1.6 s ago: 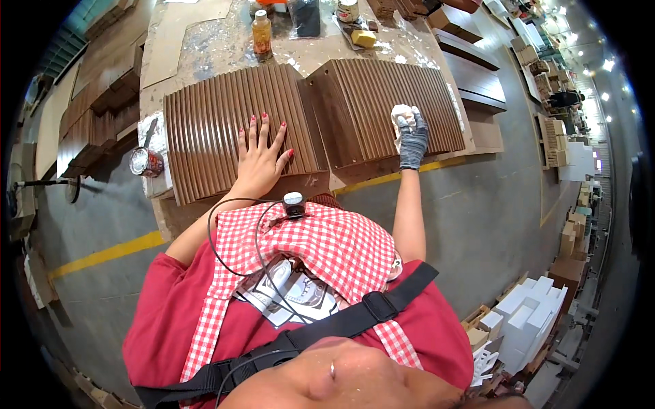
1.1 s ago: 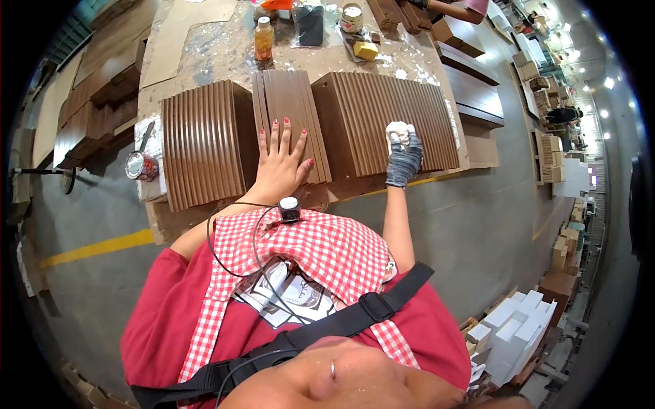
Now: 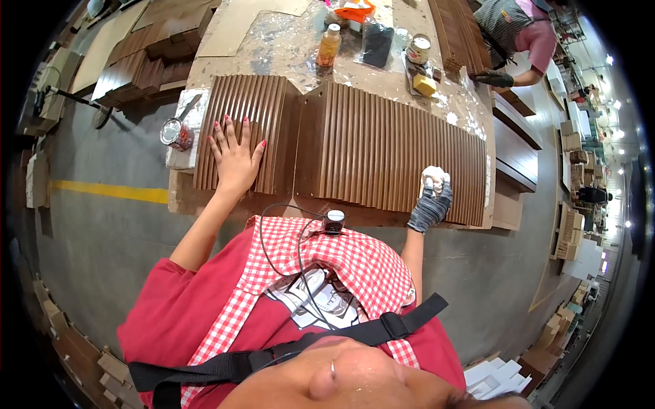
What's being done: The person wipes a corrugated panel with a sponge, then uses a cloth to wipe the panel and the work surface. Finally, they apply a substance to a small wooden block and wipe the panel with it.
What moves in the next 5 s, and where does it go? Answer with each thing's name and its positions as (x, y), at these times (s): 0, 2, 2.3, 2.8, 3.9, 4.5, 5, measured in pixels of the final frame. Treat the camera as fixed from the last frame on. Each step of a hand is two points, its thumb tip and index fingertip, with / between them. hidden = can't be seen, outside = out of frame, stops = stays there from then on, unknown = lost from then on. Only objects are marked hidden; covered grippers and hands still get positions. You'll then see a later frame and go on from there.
white cloth rag: (434, 179) (442, 178) (440, 173) (298, 92) (318, 97) (343, 175) (366, 116)
thick stack of brown wooden panels: (242, 133) (298, 131) stops
left hand: (261, 145)/(244, 119) (262, 163)/(239, 141) (250, 152)/(239, 138) (218, 181)/(227, 177) (222, 187)/(233, 179) (289, 103)/(291, 90) unknown
right hand: (430, 179)/(445, 175) (442, 176)/(448, 171) (438, 169)/(449, 163) (301, 96)/(305, 81) (323, 106)/(323, 94) (343, 182)/(341, 172) (364, 122)/(369, 116)

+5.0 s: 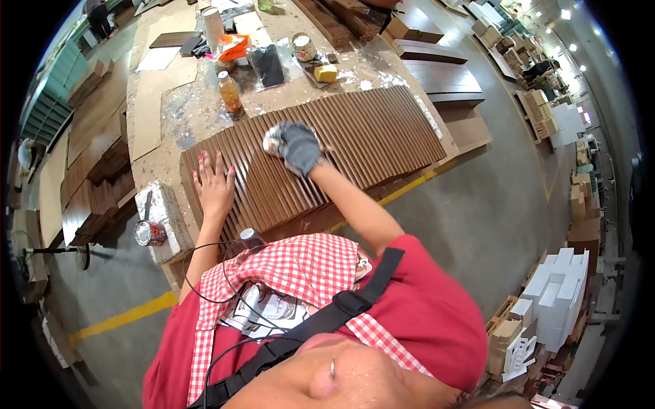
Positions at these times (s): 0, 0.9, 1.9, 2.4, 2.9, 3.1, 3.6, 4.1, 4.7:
white cloth rag: (273, 141) (349, 167) (409, 168) (344, 82) (428, 192) (440, 167) (372, 86) (397, 132) (376, 136)
right hand: (274, 147)/(275, 139) (349, 164)/(350, 152) (409, 168)/(406, 157) (348, 81)/(351, 77) (432, 181)/(429, 172) (441, 163)/(440, 153) (369, 92)/(375, 87) (394, 131)/(399, 126) (377, 136)/(379, 131)

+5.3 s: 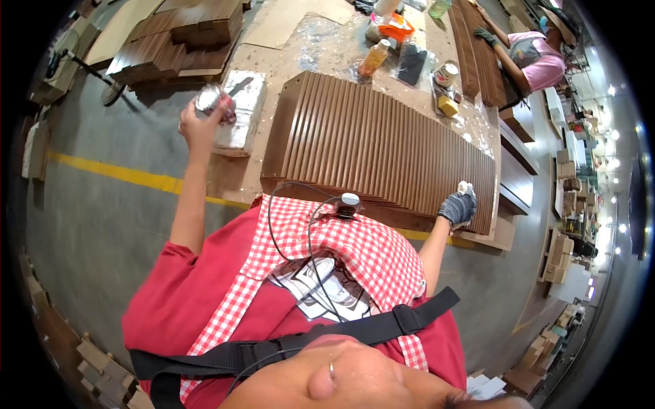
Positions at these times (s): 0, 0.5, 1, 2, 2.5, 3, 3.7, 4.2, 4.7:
white cloth rag: (465, 189) (480, 211) (493, 176) (470, 155) stops
red tin can with silver lid: (214, 102) (235, 127) (219, 139) (219, 139) (238, 127) (266, 140) (285, 180) stops
white wrapped block: (241, 110) (241, 110) (241, 110) (241, 110) (255, 125) (277, 135) (268, 164) stops
yellow sponge with brown stain: (447, 105) (447, 105) (447, 105) (447, 105) (447, 105) (447, 105) (447, 105) (441, 113) (427, 107)
left hand: (225, 104)/(203, 97) (239, 132)/(220, 116) (179, 139)/(184, 127) (187, 137)/(198, 126) (223, 108)/(232, 107) (245, 117)/(253, 118) (176, 131)/(184, 116) (307, 127)/(320, 115) (402, 133)/(399, 118)
right hand: (469, 190)/(469, 192) (469, 206)/(472, 203) (462, 155)/(468, 153) (422, 133)/(438, 123) (412, 134)/(429, 125) (414, 135)/(431, 127) (407, 135)/(427, 125) (442, 123)/(456, 102) (439, 114)/(440, 108)

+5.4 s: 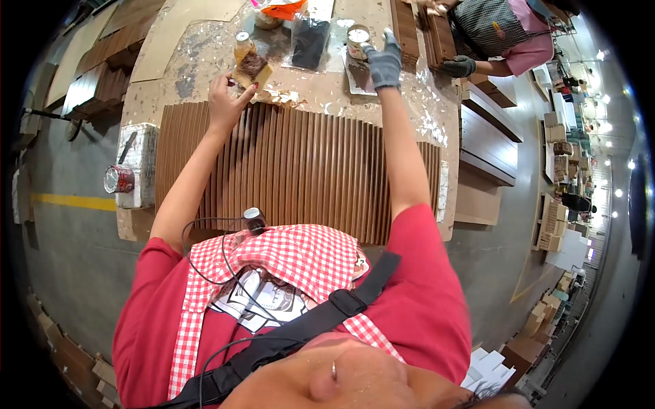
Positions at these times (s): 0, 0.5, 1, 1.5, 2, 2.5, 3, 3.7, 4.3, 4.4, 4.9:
yellow sponge with brown stain: (252, 72) (263, 81) (299, 76) (313, 79) (322, 87) (316, 84) (320, 86) (320, 85) (320, 88) stops
stained tin can with pale lid: (358, 43) (360, 36) (315, 80) hidden hidden hidden hidden hidden hidden hidden hidden
thin metal spatula blade: hidden hidden hidden hidden hidden (384, 56) (390, 62) (398, 73) (385, 62) (390, 63) (403, 69)
left hand: (258, 86)/(238, 76) (265, 98)/(247, 79) (290, 96)/(280, 65) (303, 96)/(301, 65) (312, 102)/(315, 72) (314, 104)/(308, 70) (315, 104)/(311, 71) (316, 105)/(308, 73) stops
right hand: (361, 46)/(380, 33) (365, 36)/(387, 27) (303, 91)/(317, 73) (366, 61)/(371, 52) (369, 42)/(376, 41) (383, 53)/(385, 52) (397, 66)/(399, 63) (407, 63)/(404, 62) (394, 71)/(394, 66) (397, 71)/(397, 66) (415, 78)/(412, 76)

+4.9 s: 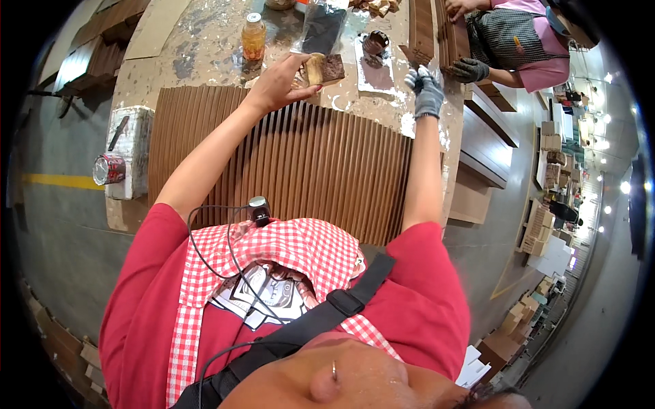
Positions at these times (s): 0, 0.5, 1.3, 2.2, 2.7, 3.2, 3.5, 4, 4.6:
thin metal spatula blade: (409, 57) (346, 75) (343, 69) (337, 75) (339, 73) (340, 70) (339, 72) (338, 77) (338, 70)
left hand: (317, 86)/(308, 55) (314, 83)/(308, 55) (313, 84)/(307, 54) (311, 80)/(305, 55) (307, 77)/(306, 55) (308, 78)/(306, 56) stops
right hand: (421, 68)/(417, 66) (365, 86)/(361, 84) (350, 85)/(353, 78) (343, 95)/(346, 91) (349, 86)/(346, 84) (351, 75)/(347, 77) (349, 73)/(344, 79) (345, 92)/(346, 90) (340, 89)/(341, 90)

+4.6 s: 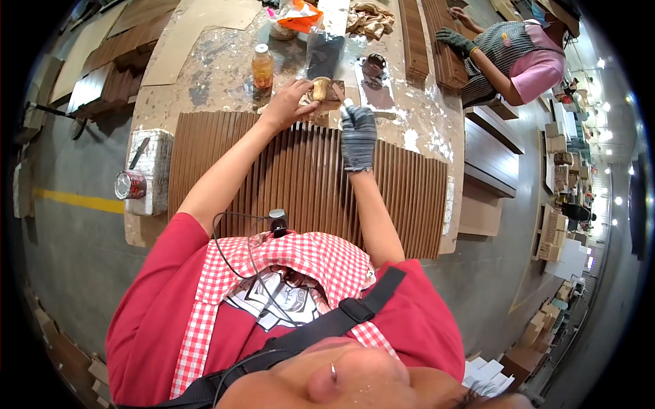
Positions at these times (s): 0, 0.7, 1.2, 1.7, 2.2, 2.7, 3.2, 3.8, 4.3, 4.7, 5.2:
yellow sponge with brown stain: (325, 90) (327, 91) (326, 91) (327, 90) (326, 92) (323, 89) (325, 90) (327, 90) (324, 83) (318, 78) (315, 75)
stained tin can with pale lid: hidden hidden hidden hidden hidden hidden hidden hidden hidden (328, 92) (390, 61)
thin metal spatula blade: (340, 95) (342, 95) (346, 89) (349, 89) (346, 95) (337, 102) (349, 92) (385, 74) hidden hidden hidden
left hand: (317, 104)/(312, 83) (316, 104)/(312, 84) (315, 104)/(312, 85) (316, 103)/(312, 85) (315, 103)/(312, 85) (314, 103)/(310, 83) (314, 103)/(312, 84) (315, 104)/(311, 83) (313, 98)/(308, 79) (307, 92)/(298, 72) (307, 93)/(296, 70)
right hand: (343, 113)/(345, 114) (354, 99)/(354, 102) (355, 97)/(354, 99) (356, 96)/(355, 99) (350, 112)/(351, 112) (341, 122)/(342, 123) (356, 99)/(355, 101) (382, 79)/(381, 84) (377, 66)/(384, 58) (317, 108)/(325, 74) (386, 57)/(406, 52)

